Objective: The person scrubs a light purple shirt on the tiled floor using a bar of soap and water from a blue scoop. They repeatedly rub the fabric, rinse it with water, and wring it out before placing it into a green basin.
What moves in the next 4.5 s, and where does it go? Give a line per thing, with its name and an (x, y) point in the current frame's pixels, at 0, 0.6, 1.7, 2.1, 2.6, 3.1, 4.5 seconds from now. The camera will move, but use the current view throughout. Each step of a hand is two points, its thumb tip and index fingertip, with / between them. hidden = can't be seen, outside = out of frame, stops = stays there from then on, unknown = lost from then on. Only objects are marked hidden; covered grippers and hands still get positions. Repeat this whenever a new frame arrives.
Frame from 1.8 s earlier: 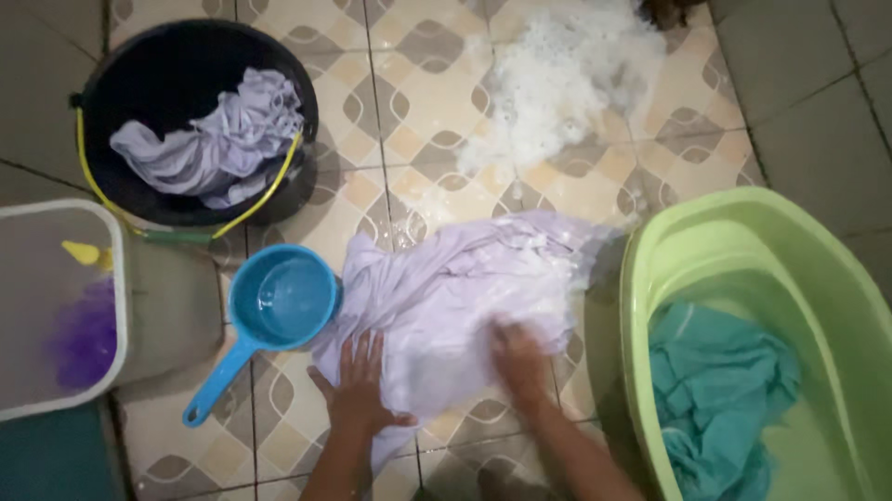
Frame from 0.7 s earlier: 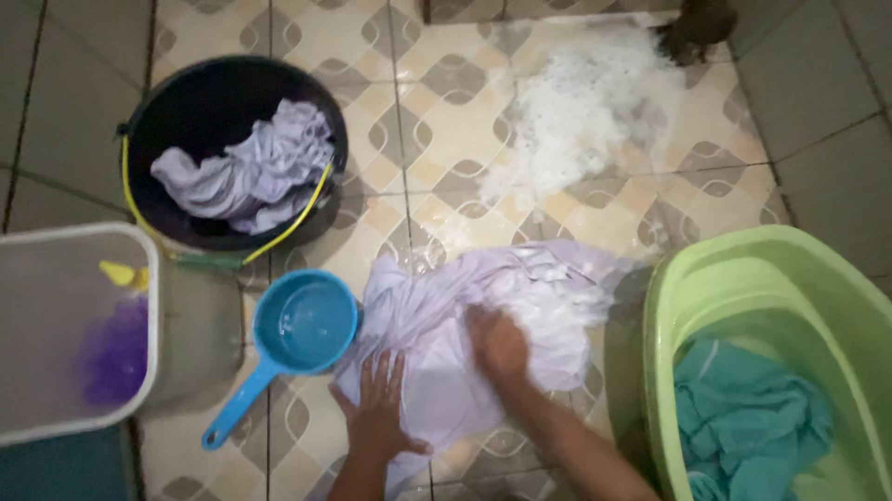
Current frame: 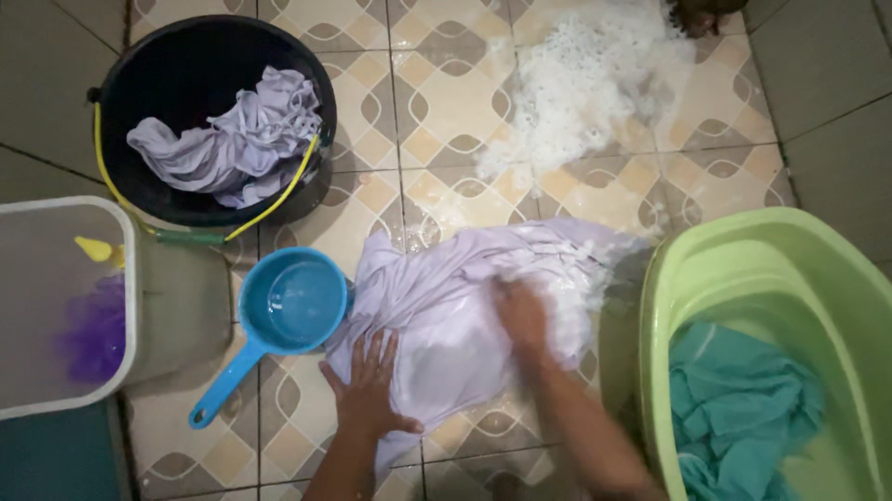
light purple shirt: (467, 313) (467, 313) (467, 313) (467, 313) (467, 313) (467, 313) (467, 288)
black scrub brush: (502, 292) (547, 289) (458, 345) (412, 387) (482, 346) (535, 416) (609, 405)
left hand: (417, 437)/(391, 336) (427, 414)/(361, 360) (423, 423)/(358, 358) (422, 429)/(359, 358) (423, 431)/(361, 357) (393, 416)/(397, 410) (401, 359)/(381, 321)
right hand: (491, 287)/(496, 282) (533, 300)/(545, 281) (446, 354)/(449, 340) (431, 381)/(437, 372) (471, 354)/(475, 336) (529, 417)/(530, 386) (607, 312)/(594, 292)

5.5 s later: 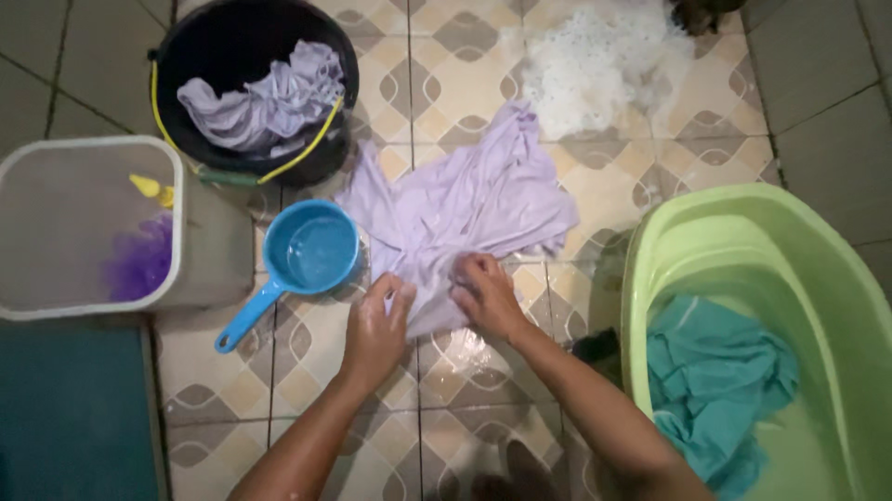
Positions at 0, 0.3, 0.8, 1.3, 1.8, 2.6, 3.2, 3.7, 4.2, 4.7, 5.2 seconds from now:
light purple shirt: (453, 223) (449, 230) (444, 237) (503, 269) (458, 279) (451, 276) (456, 271) (456, 268) (447, 297) (465, 273) (465, 273)
blue water scoop: (308, 252) (308, 252) (308, 252) (308, 252) (308, 252) (308, 252) (308, 252) (325, 245) (459, 208) (345, 215) (297, 217)
left hand: (414, 292)/(403, 301) (417, 315)/(387, 321) (394, 331)/(373, 336) (457, 404)/(463, 374) (347, 368)/(339, 363) (422, 406)/(383, 319) (336, 341)/(321, 330) (325, 336)/(308, 320) (427, 269)/(426, 262) (307, 254)/(292, 222) (312, 309)/(311, 315)
right hand: (457, 292)/(461, 267) (479, 273)/(491, 253) (515, 225)/(513, 217) (707, 163)/(717, 167) (501, 155)/(503, 118) (484, 173)/(504, 154) (388, 256)/(397, 253) (293, 275)/(279, 300) (456, 281)/(477, 279) (359, 273)/(362, 283) (358, 266)/(368, 281)

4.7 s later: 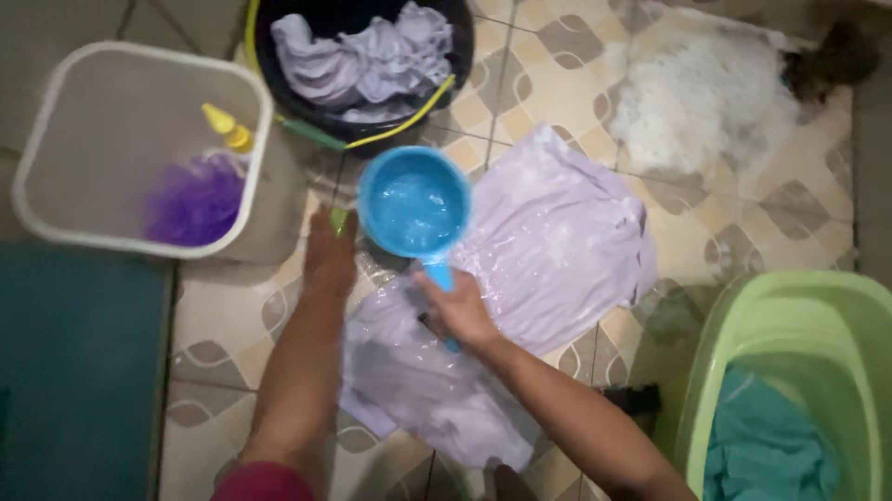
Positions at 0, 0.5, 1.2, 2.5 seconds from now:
blue water scoop: (415, 209) (358, 196) stops
left hand: (354, 235)/(347, 198) (350, 297)/(346, 303) (452, 391)/(405, 313) (397, 285)/(399, 268)
right hand: (421, 277)/(420, 288) (411, 264)/(413, 281) (481, 317)/(474, 309) (492, 218)/(500, 219)

